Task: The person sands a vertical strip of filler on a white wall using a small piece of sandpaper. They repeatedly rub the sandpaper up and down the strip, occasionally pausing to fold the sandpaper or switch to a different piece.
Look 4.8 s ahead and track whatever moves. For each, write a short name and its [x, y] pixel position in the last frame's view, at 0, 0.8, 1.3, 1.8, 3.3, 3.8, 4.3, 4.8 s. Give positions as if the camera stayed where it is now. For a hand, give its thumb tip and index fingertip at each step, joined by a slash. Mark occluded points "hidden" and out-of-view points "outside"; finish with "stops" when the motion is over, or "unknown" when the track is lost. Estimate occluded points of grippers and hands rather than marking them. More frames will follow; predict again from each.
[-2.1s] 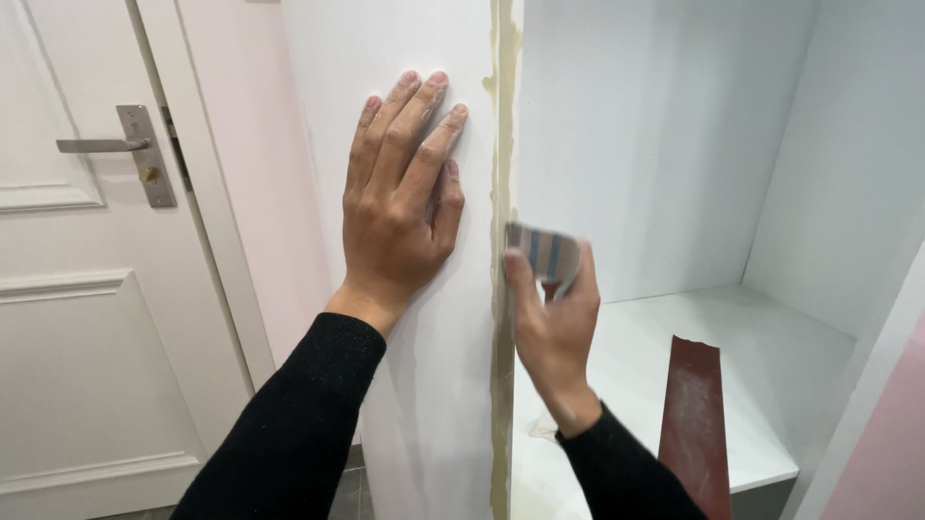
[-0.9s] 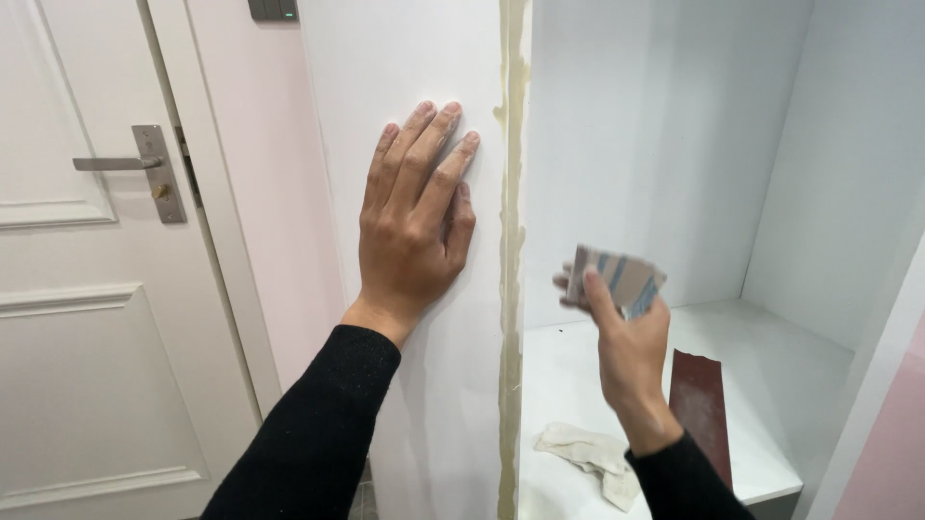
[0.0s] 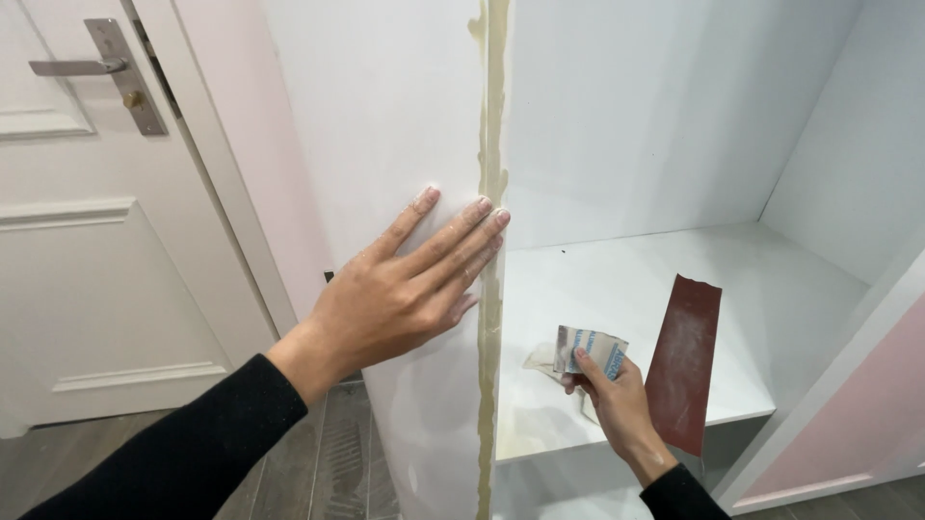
small folded sandpaper piece with blue lettering: [591, 352] [553, 368] [593, 124] [558, 123] [671, 359] [627, 373] [605, 375] [598, 394]
left hand: [480, 284]/[501, 234] [466, 165]/[486, 90] [457, 98]/[492, 19] [451, 84]/[489, 14] [656, 370]/[647, 346] [610, 365]/[616, 350] [595, 367]/[601, 352] [595, 380]/[600, 369]
right hand: [577, 348]/[568, 350] [539, 364]/[539, 366] [553, 128]/[559, 126] [536, 109]/[536, 139] [650, 357]/[650, 344] [622, 360]/[619, 356] [617, 373]/[619, 346] [601, 373]/[607, 361]

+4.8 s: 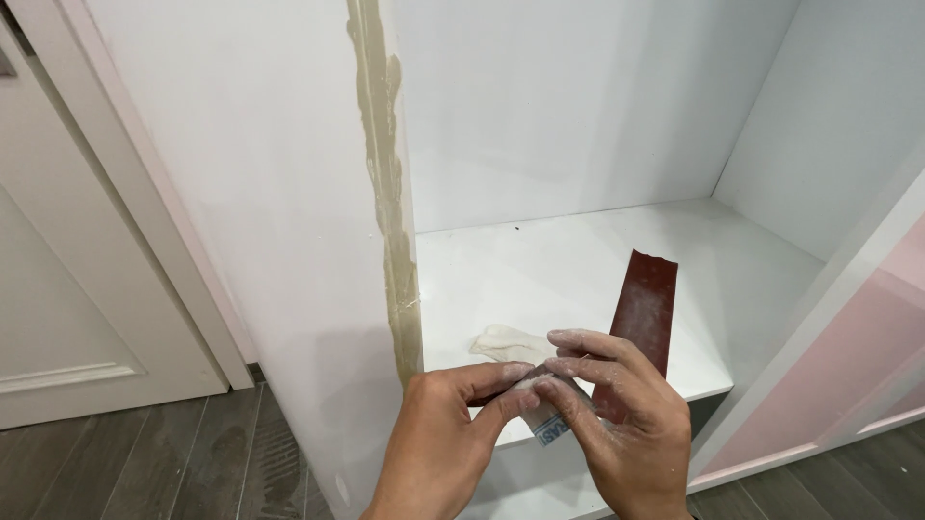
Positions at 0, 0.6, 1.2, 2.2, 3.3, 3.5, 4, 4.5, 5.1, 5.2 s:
small folded sandpaper piece with blue lettering: [542, 407] [520, 392] [508, 402] [462, 306] [396, 88] [399, 150] [402, 60] [393, 140] [402, 77] [389, 138]
left hand: [539, 390]/[546, 375] [516, 384]/[518, 355] [505, 380]/[500, 340] [403, 310]/[384, 276] [271, 157]/[261, 106] [268, 155]/[261, 107] [266, 155]/[260, 106] [262, 150]/[260, 100] [281, 155]/[282, 90] [294, 158]/[292, 89]
right hand: [546, 382]/[553, 366] [537, 383]/[548, 397] [524, 390]/[529, 384] [444, 288]/[438, 296] [350, 68]/[383, 120] [355, 107]/[389, 169] [356, 46]/[402, 128] [351, 94]/[391, 161] [348, 50]/[387, 117] [344, 93]/[390, 160]

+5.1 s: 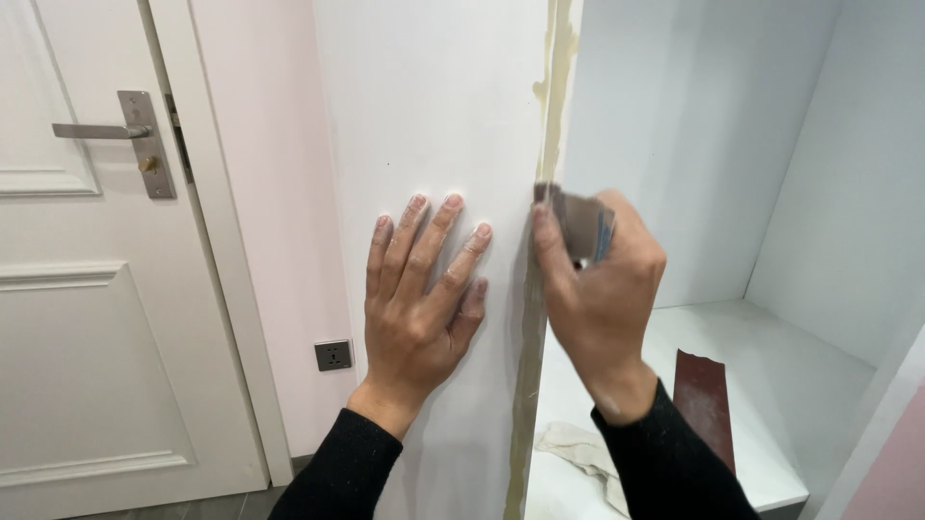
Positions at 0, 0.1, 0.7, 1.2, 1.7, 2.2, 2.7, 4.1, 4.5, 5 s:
small folded sandpaper piece with blue lettering: [575, 224] [563, 262] [573, 253] [580, 230] [575, 276] [580, 235] [587, 219] [590, 211] [611, 162] [580, 251]
right hand: [541, 208]/[558, 248] [535, 233]/[559, 276] [541, 233]/[558, 269] [544, 220]/[547, 235] [542, 245]/[556, 288] [544, 216]/[552, 236] [551, 211]/[567, 236] [551, 196]/[570, 225] [563, 154]/[571, 166] [544, 227]/[573, 250]

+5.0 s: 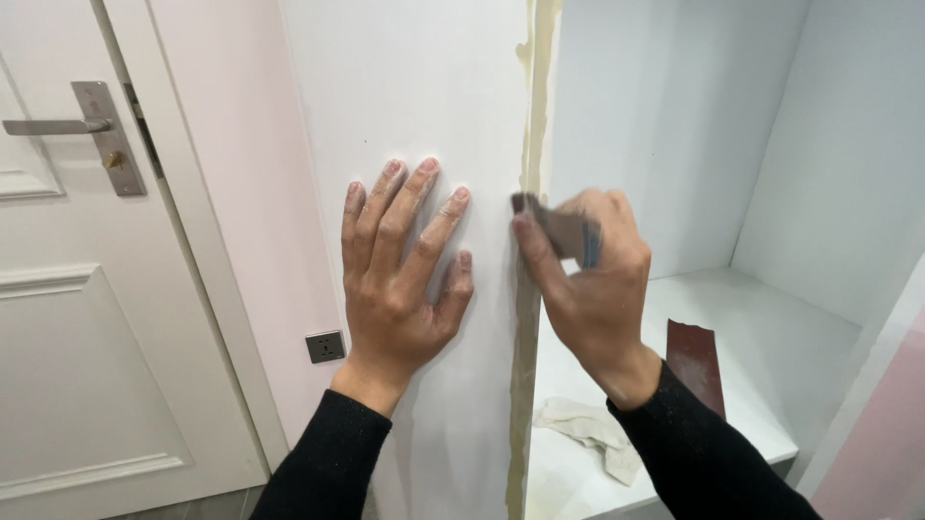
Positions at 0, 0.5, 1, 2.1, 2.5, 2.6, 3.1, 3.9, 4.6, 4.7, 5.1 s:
small folded sandpaper piece with blue lettering: [561, 230] [573, 184] [548, 242] [568, 174] [535, 261] [539, 246] [540, 257] [562, 193] [530, 272] [533, 262] [551, 197]
right hand: [524, 206]/[554, 228] [532, 176]/[567, 206] [524, 213]/[552, 230] [541, 190]/[556, 186] [541, 240]/[547, 240] [534, 231]/[544, 224] [547, 239]/[546, 242] [543, 199]/[551, 200] [521, 253]/[531, 243] [524, 245]/[532, 233] [534, 213]/[543, 209]

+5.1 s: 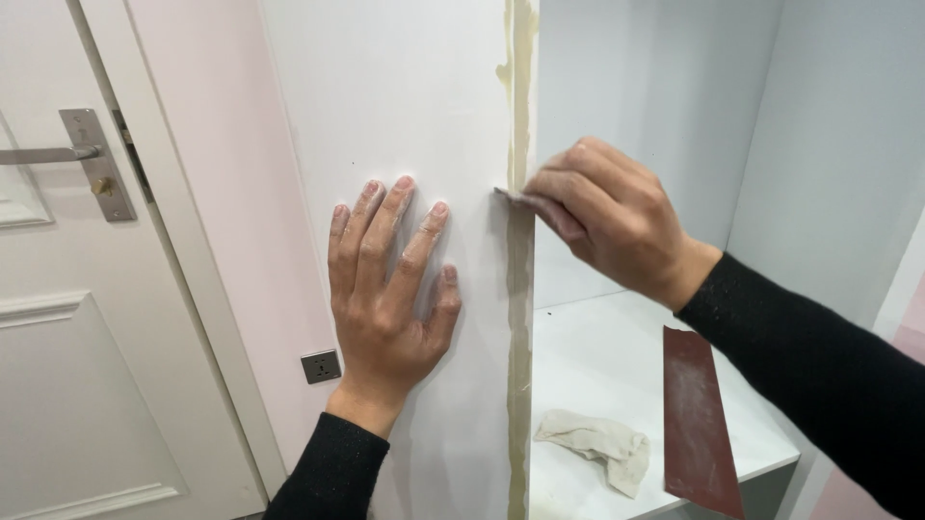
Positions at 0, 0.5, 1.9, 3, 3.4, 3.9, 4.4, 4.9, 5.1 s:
small folded sandpaper piece with blue lettering: [535, 207] [534, 220] [515, 278] [546, 189] [524, 256] [538, 220] [535, 318] [548, 213] [535, 247]
right hand: [518, 223]/[527, 218] [523, 218]/[530, 210] [504, 253]/[508, 242] [541, 174]/[535, 184] [513, 240]/[516, 224] [517, 211]/[520, 191] [513, 278]/[510, 261] [521, 216]/[516, 214] [523, 227]/[518, 224]

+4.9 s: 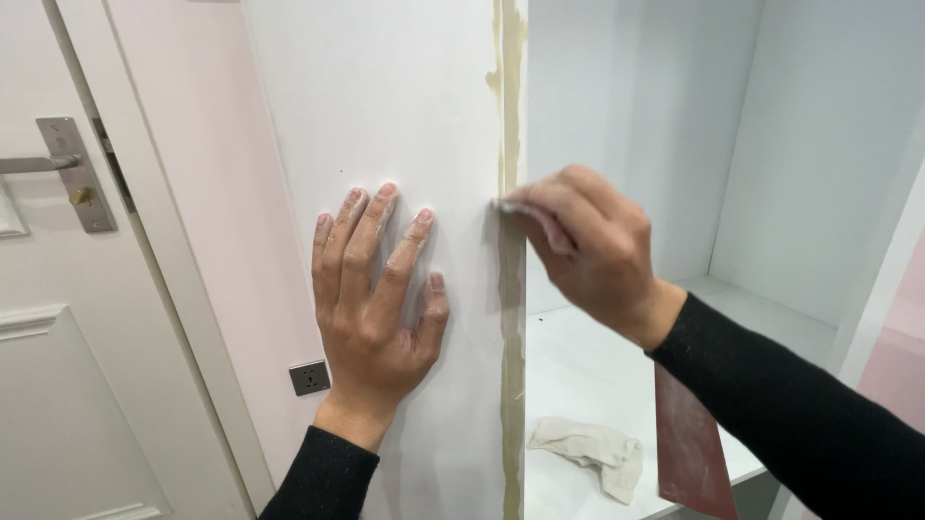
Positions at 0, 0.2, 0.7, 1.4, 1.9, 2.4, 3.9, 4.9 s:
small folded sandpaper piece with blue lettering: [538, 222] [525, 257] [522, 318] [527, 267] [510, 328] [659, 345] [598, 499] [610, 510]
left hand: [424, 267]/[429, 217] [425, 268]/[428, 217] [426, 268]/[428, 218] [426, 270]/[430, 220] [426, 270]/[429, 220] [421, 271]/[424, 220] [577, 495]/[595, 498] outside/[597, 498]
right hand: [510, 226]/[505, 224] [513, 237]/[507, 234] [502, 286]/[495, 276] [499, 251]/[498, 236] [487, 296]/[488, 273] [620, 330]/[615, 351] [615, 501]/[618, 497] [612, 508]/outside

